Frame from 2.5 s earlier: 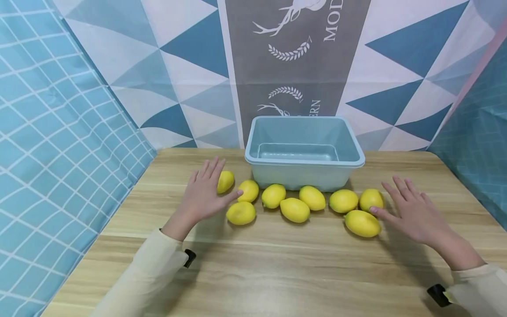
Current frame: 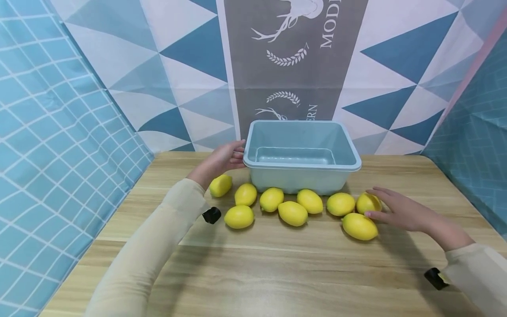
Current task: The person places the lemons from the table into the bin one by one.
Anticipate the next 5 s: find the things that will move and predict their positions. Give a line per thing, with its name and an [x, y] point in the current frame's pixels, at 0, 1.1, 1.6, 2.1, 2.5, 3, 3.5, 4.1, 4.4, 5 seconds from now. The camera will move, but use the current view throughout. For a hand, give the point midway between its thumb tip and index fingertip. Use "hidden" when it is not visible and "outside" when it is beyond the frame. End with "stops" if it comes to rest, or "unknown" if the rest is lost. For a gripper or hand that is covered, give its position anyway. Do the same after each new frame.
yellow lemon: [368, 204] [368, 204] [368, 204] [368, 206] [368, 208] [370, 209] [373, 205] [380, 203] [384, 200] [386, 193]
right hand: [363, 205] [365, 209] [363, 210] [359, 215] [360, 218] [362, 217] [364, 210] [371, 209] [376, 207] [378, 204]

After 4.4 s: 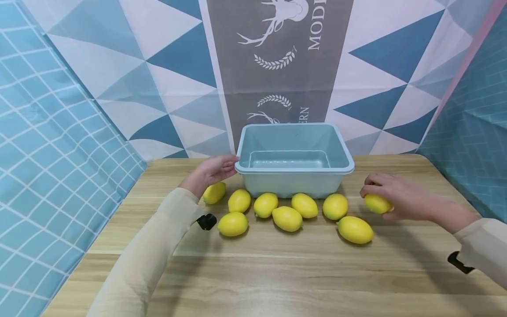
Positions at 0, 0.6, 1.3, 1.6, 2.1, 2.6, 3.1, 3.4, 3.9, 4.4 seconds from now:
yellow lemon: [378, 203] [380, 196] [379, 192] [373, 185] [365, 173] [348, 158] [332, 147] [326, 140] [318, 136] [306, 134]
right hand: [371, 209] [372, 206] [372, 201] [367, 195] [359, 183] [343, 168] [328, 156] [322, 149] [314, 144] [301, 140]

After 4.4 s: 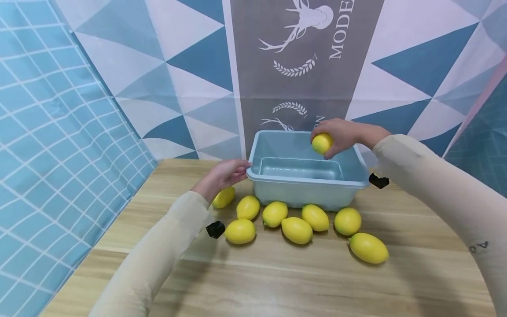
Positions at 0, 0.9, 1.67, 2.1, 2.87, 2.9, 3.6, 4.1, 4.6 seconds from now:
yellow lemon: [322, 144] [312, 140] [312, 148] [315, 152] [330, 177] stops
right hand: [316, 150] [305, 147] [307, 155] [308, 158] [304, 154] [304, 153] [305, 159] [319, 180] [342, 215]

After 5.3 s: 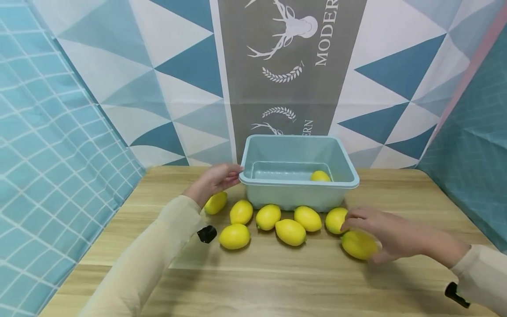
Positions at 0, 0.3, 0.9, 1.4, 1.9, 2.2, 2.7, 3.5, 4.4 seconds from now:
right hand: [352, 249] [353, 253] [352, 258] [349, 260] [351, 262] [351, 262] [354, 260] [353, 259] [353, 256]

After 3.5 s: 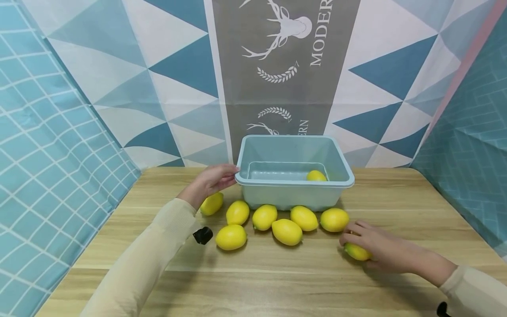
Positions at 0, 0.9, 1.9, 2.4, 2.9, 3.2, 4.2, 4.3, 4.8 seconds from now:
yellow lemon: [357, 250] [357, 246] [356, 241] [355, 240] [357, 229] [358, 222] [353, 209] [353, 207] [350, 202]
right hand: [349, 258] [349, 254] [348, 252] [349, 250] [351, 238] [352, 231] [348, 220] [348, 219] [345, 212]

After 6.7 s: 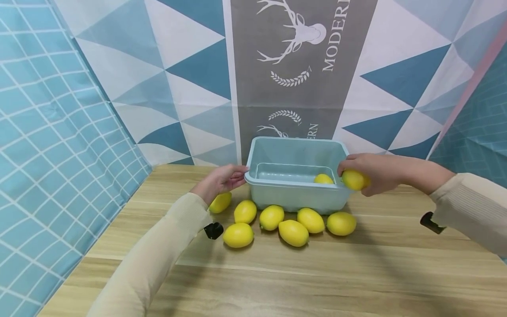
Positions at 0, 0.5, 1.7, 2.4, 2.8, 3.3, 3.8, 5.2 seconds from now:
yellow lemon: [355, 180] [347, 175] [330, 159] [321, 161] [310, 156] [307, 158] [307, 158] [299, 176]
right hand: [350, 189] [343, 183] [326, 167] [320, 166] [308, 162] [304, 164] [304, 164] [298, 157]

